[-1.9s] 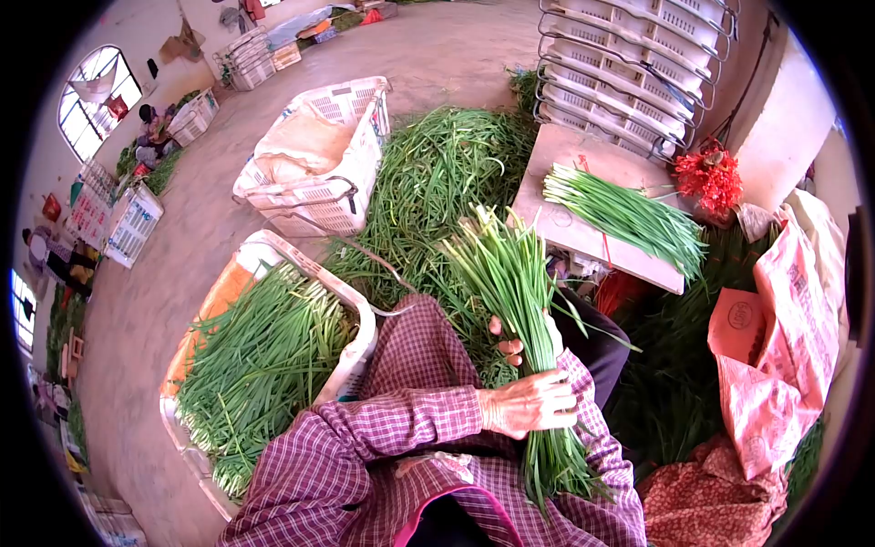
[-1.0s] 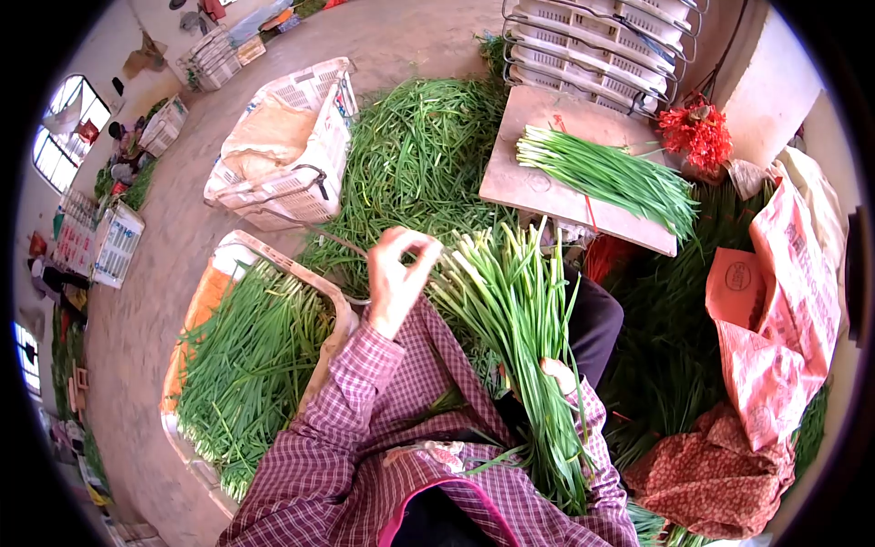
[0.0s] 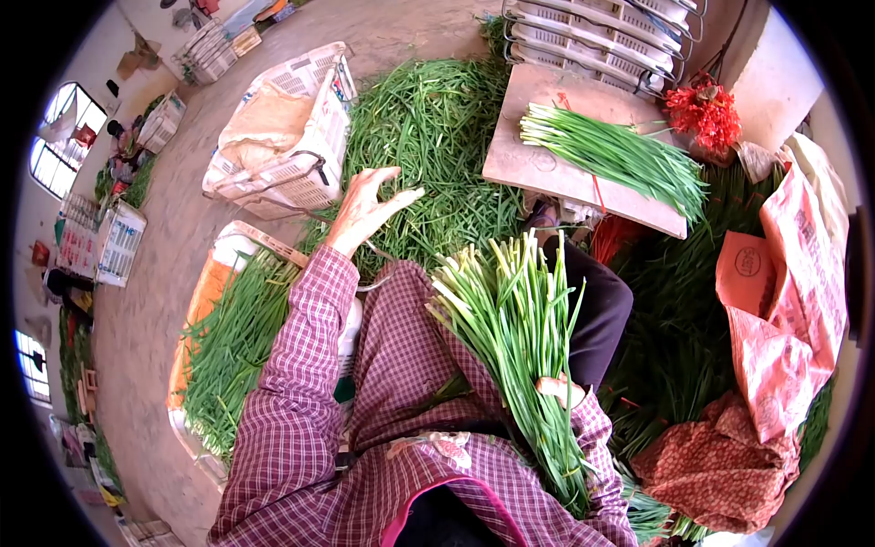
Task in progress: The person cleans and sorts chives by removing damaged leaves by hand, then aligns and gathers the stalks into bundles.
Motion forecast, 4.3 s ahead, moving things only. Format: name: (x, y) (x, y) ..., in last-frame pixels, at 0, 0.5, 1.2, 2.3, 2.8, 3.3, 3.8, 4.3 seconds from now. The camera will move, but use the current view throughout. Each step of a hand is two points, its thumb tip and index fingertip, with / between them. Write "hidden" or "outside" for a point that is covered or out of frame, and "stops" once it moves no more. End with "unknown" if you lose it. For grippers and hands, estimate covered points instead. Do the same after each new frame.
bunch of green chives: (528, 358) (527, 359) (527, 360) (518, 362) (520, 364) (544, 349) (483, 339) (482, 337)
left hand: (407, 192)/(401, 184) (445, 229)/(440, 229) (472, 286)/(473, 274) (467, 264)/(461, 253) (381, 149)/(371, 146) (424, 254)/(439, 250) (389, 275)/(440, 254) (425, 276)/(478, 245)

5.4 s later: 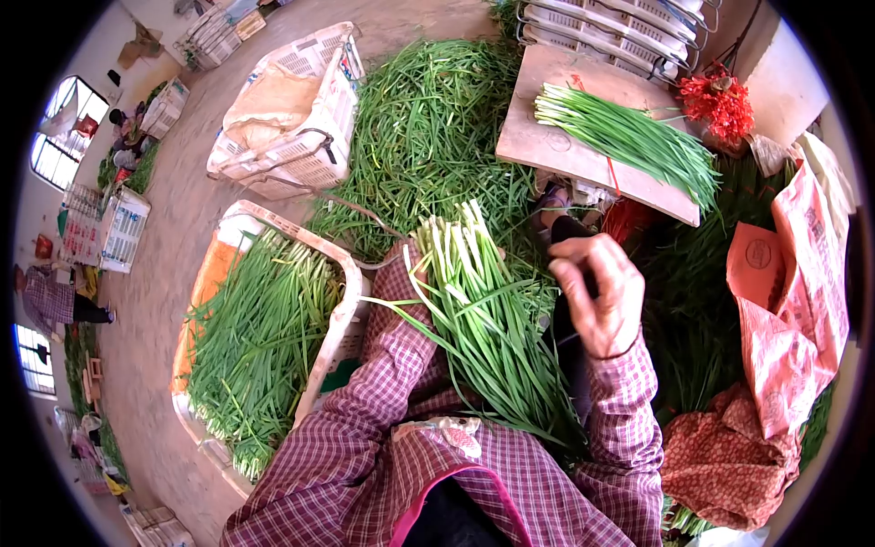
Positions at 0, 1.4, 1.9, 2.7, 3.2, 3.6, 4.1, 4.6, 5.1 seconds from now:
left hand: (417, 243)/(468, 226) (416, 250)/(471, 227) (414, 251)/(468, 229) (423, 255)/(482, 236) (430, 255)/(476, 240) (446, 247)/(469, 244) (453, 259)/(472, 245) (463, 258)/(487, 243) (465, 257)/(484, 251)
right hand: (561, 264)/(562, 252) (489, 279)/(488, 256) (483, 263)/(475, 245) (475, 215)/(486, 200) (604, 118)/(611, 115) (450, 259)/(443, 235) (446, 232)/(458, 221) (472, 191)/(463, 162) (461, 208)/(465, 194)

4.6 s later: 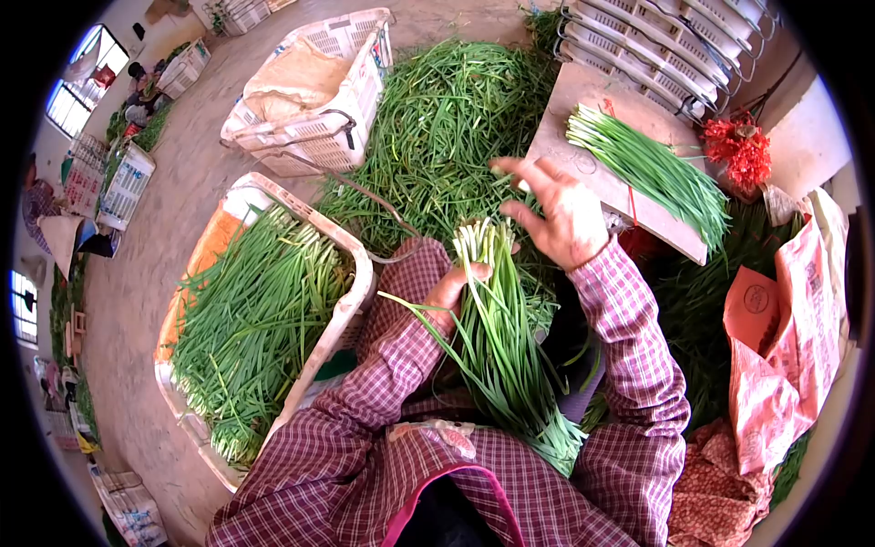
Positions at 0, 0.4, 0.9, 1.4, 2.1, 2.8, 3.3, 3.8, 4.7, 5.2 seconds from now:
bunch of green chives: (500, 339) (501, 342) (501, 348) (513, 305) (504, 347) (526, 341) (527, 342) (528, 347) (521, 346) (513, 344)
left hand: (488, 267)/(509, 254) (488, 266)/(505, 262) (484, 260)/(501, 265) (477, 267)/(497, 270) (485, 274)/(511, 255) (512, 267)/(514, 245) (509, 269)/(512, 248) (466, 238)/(473, 237) (503, 269)/(504, 263) (478, 260)/(480, 258)
right hand: (511, 203)/(507, 173) (496, 218)/(502, 205) (466, 264)/(494, 250) (475, 272)/(475, 277) (638, 208)/(616, 211) (536, 257)/(538, 233) (519, 256)/(528, 233) (569, 243)/(564, 228) (536, 245)/(533, 224) (523, 253)/(521, 233)

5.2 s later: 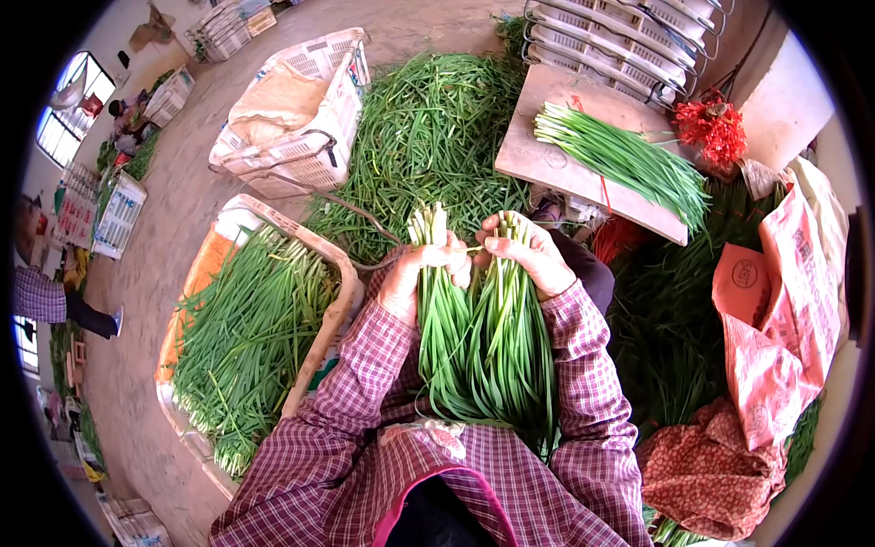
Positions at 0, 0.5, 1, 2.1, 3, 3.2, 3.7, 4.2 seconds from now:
bunch of green chives: (488, 331) (483, 336) (476, 335) (473, 335) (477, 332) (476, 327) (477, 330) (503, 345)
left hand: (446, 253)/(449, 251) (418, 231)/(431, 232) (441, 249)/(454, 246) (431, 260)/(447, 242) (474, 271)/(476, 238) (454, 253)/(459, 236) (450, 248)/(462, 240) (409, 233)/(421, 238)
right hand: (490, 244)/(488, 226) (487, 249)/(486, 234) (477, 252)/(478, 238) (459, 254)/(456, 243) (461, 244)/(462, 226) (478, 240)/(478, 226) (480, 236)/(486, 223) (550, 243)/(543, 223)

